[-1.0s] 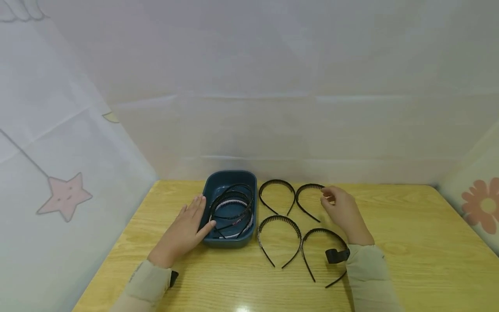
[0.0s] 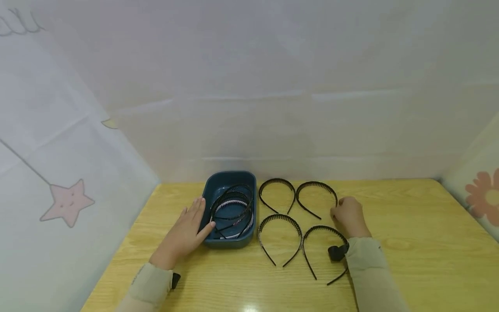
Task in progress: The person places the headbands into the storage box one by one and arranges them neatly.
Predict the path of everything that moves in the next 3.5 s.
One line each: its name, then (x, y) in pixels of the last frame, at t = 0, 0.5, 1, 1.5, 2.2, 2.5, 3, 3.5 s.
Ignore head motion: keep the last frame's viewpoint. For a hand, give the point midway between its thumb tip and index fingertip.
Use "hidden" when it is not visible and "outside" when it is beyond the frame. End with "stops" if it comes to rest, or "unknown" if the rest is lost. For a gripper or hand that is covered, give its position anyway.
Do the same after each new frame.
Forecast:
black toothed headband: (317, 198) (320, 199) (317, 198) (319, 195) (308, 184) (298, 181) (278, 182) (260, 187)
right hand: (333, 212) (332, 205) (330, 200) (331, 196) (322, 189) (310, 188) (290, 190) (271, 197)

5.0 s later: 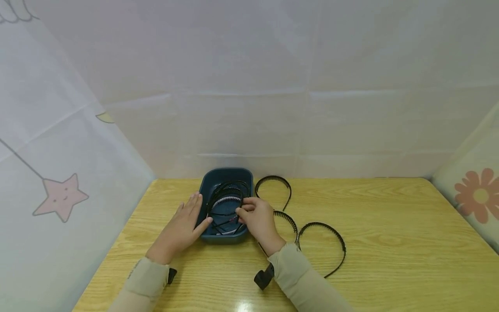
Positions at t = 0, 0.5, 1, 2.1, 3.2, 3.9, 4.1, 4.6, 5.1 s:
black headband with beaded trim: (322, 246) (322, 246) (322, 246) (322, 246) (322, 247) (325, 237) (323, 230) (311, 218) (294, 212)
right hand: (232, 205) (231, 208) (239, 208) (299, 205) (317, 225) (321, 217) (323, 213) (320, 204) (307, 200)

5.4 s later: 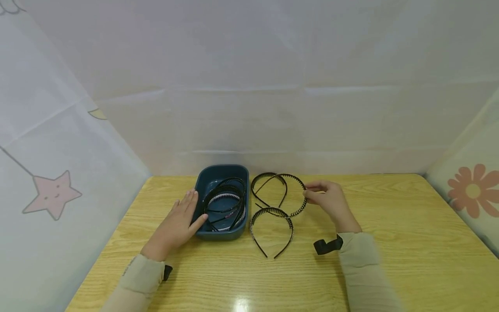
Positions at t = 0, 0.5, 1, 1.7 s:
black headband with beaded trim: (281, 196) (272, 189) (260, 188) (236, 184)
right hand: (298, 189) (288, 188) (273, 184) (247, 169)

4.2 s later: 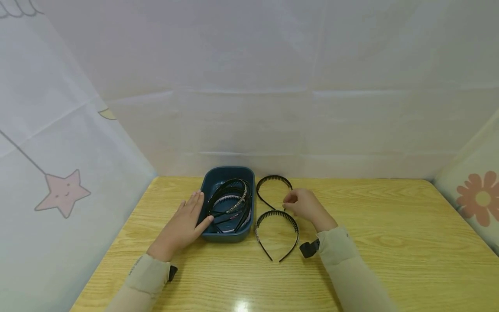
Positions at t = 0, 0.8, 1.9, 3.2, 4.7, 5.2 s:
black toothed headband with rhinestones: (277, 234) (277, 234) (277, 227) (277, 192) (230, 198) (228, 200)
right hand: (277, 205) (282, 216) (284, 210) (287, 180) (241, 189) (238, 192)

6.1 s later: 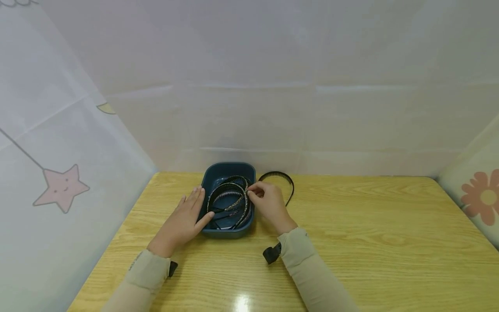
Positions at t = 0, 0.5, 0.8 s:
right hand: (241, 192) (259, 189) (273, 186)

